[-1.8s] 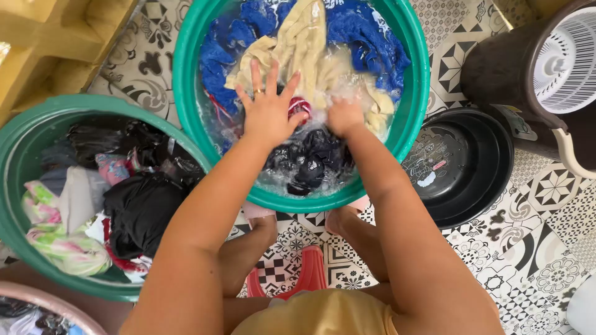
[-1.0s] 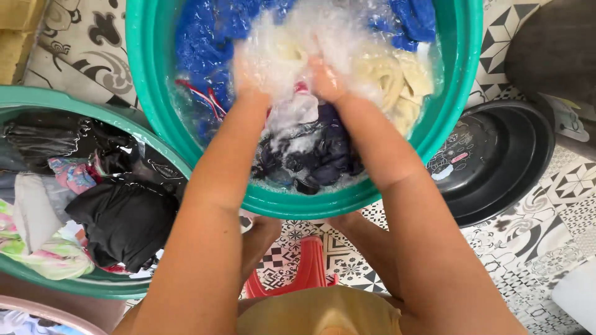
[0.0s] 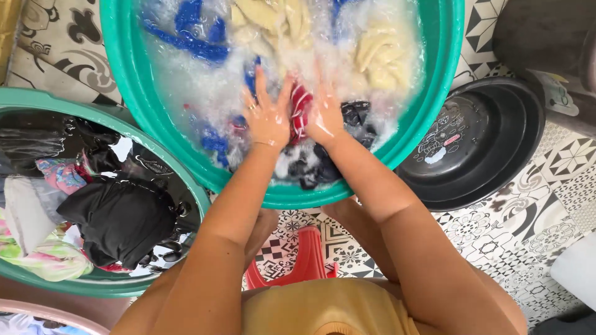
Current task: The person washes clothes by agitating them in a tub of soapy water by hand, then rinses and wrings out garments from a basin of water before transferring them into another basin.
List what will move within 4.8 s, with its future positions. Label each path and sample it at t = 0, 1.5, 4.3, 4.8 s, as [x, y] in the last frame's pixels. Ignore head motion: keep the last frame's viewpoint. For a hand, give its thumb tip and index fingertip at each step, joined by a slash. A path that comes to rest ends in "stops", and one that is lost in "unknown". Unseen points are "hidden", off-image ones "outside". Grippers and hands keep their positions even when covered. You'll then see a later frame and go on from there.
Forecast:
black plastic basin: [473, 144] [473, 144] outside outside
red and white striped garment: [299, 110] [295, 65] hidden hidden
left hand: [286, 100]/[279, 76] [288, 106]/[280, 90] outside [217, 293]/[219, 284]

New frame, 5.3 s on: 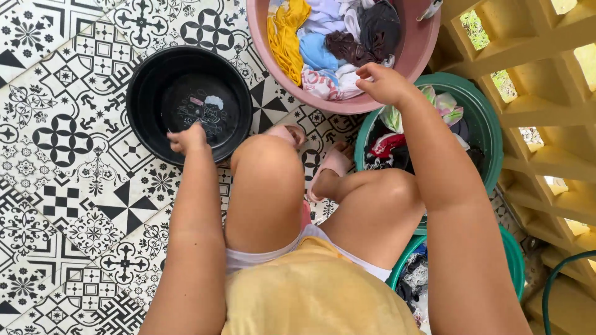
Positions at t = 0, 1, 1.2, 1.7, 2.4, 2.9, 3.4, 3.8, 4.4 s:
small brown garment: [348, 47] [299, 31] [302, 38] [277, 39] [234, 40] stops
white printed garment: [331, 83] [331, 83] [331, 83] [331, 83] [314, 63] [342, 39] [296, 83] [303, 79] [309, 47]
left hand: [201, 123]/[169, 136] [285, 57]/[297, 69] [290, 60]/[298, 68] [332, 37]/[321, 47] [272, 70]/[276, 69] [295, 40]/[288, 37] [285, 97]/[288, 84] [296, 106]/[292, 89] [271, 26]/[276, 19]
right hand: [358, 83]/[360, 72] [291, 67]/[294, 70] [292, 54]/[303, 53] [323, 54]/[313, 57] [321, 49]/[322, 53] [387, 35]/[390, 14] [308, 116]/[310, 104] [303, 89]/[306, 91] [353, 83]/[355, 72]

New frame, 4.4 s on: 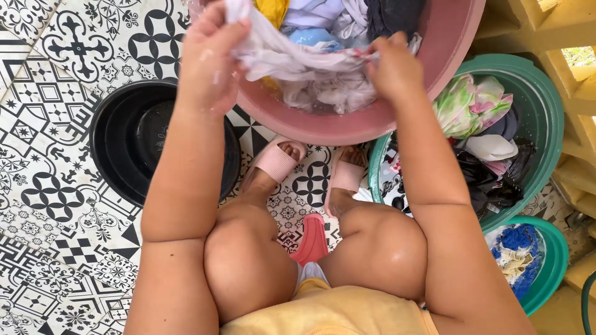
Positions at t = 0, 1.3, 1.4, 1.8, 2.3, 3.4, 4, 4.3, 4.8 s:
white printed garment: [303, 65] [295, 47] [287, 55] [297, 54] [130, 121] [159, 133] stops
yellow garment: [272, 13] [272, 13] [272, 13] [272, 13] [272, 13] [287, 56] [322, 73] [289, 74] [292, 80]
left hand: [242, 31]/[249, 12] [255, 34]/[280, 11] [254, 30]/[267, 3] [287, 33]/[290, 14] [200, 112]/[189, 97] [264, 69]/[254, 36] [260, 69]/[257, 43] [274, 89]/[276, 70] [286, 97]/[290, 81]
right hand: [369, 67]/[372, 51] [357, 80]/[342, 25] [365, 58]/[315, 34] [312, 55]/[323, 45] [285, 84]/[283, 78] [343, 80]/[352, 77] [394, 49]/[412, 47] [318, 101]/[306, 88] [346, 62]/[344, 60]

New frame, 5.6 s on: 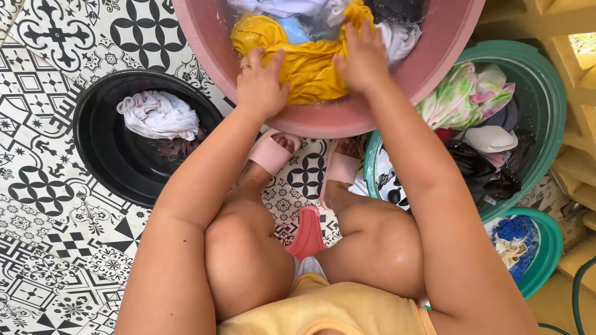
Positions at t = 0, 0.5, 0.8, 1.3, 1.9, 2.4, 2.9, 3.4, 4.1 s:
yellow garment: [307, 63] [279, 55] [371, 78] [331, 53] [301, 52] [289, 51] [210, 98] [172, 124] [172, 124]
light blue garment: [295, 30] [295, 30] [295, 30] [295, 30] [295, 30] [295, 30] [295, 30] [285, 73] [321, 65]
left hand: [285, 87]/[280, 56] [322, 109]/[290, 49] [306, 71]/[284, 28] [315, 61]/[296, 17] [301, 62]/[296, 37] [257, 21]/[287, 9] [202, 76]/[210, 61] [226, 75]/[219, 52] [299, 41]/[300, 32]
right hand: [335, 61]/[346, 25] [302, 78]/[310, 60] [401, 127]/[456, 128] [338, 58]/[340, 35] [371, 38]/[309, 32] [322, 34]/[319, 22] [285, 74]/[283, 36] [314, 89]/[308, 74] [345, 68]/[345, 54]

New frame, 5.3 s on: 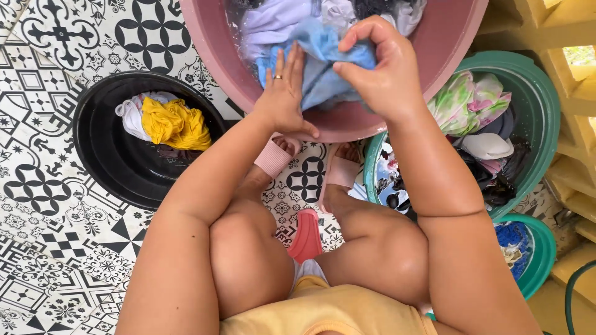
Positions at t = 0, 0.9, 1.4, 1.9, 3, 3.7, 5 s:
light blue garment: [319, 63] [353, 52] [333, 81] [306, 115] [168, 169] stops
plain white cloth: [371, 61] [371, 61] [371, 61] [371, 61] [314, 97] [386, 45] [462, 115]
left hand: [316, 127]/[294, 48] [305, 42]/[331, 33] [301, 29]/[328, 17] [315, 74]/[336, 73] [285, 84]/[289, 77] [320, 73]/[321, 74] [572, 148]/outside
right hand: [342, 68]/[352, 52] [395, 54]/[375, 31] [328, 112]/[337, 74] [307, 156]/[292, 142] [319, 75]/[327, 75] [458, 53]/[475, 49] [574, 130]/[550, 99]

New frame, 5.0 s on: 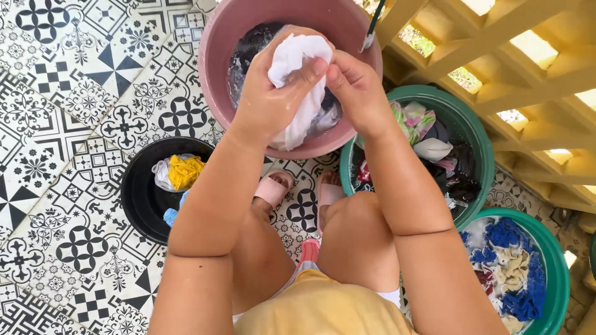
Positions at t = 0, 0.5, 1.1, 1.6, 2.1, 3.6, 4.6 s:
plain white cloth: [300, 82] [309, 103] [304, 106] [302, 108] [291, 90] [302, 101] [315, 101]
left hand: [316, 66]/[317, 55] [316, 97]/[298, 90] [302, 96]/[305, 95] [295, 95]/[297, 97] [243, 60]/[239, 50] [298, 106]/[284, 75] [209, 103]/[219, 101]
right hand: [327, 67]/[322, 64] [325, 81]/[321, 84] [310, 101]/[315, 95] [306, 106]/[306, 102] [357, 61]/[353, 64] [316, 80]/[329, 64] [417, 76]/[413, 68]

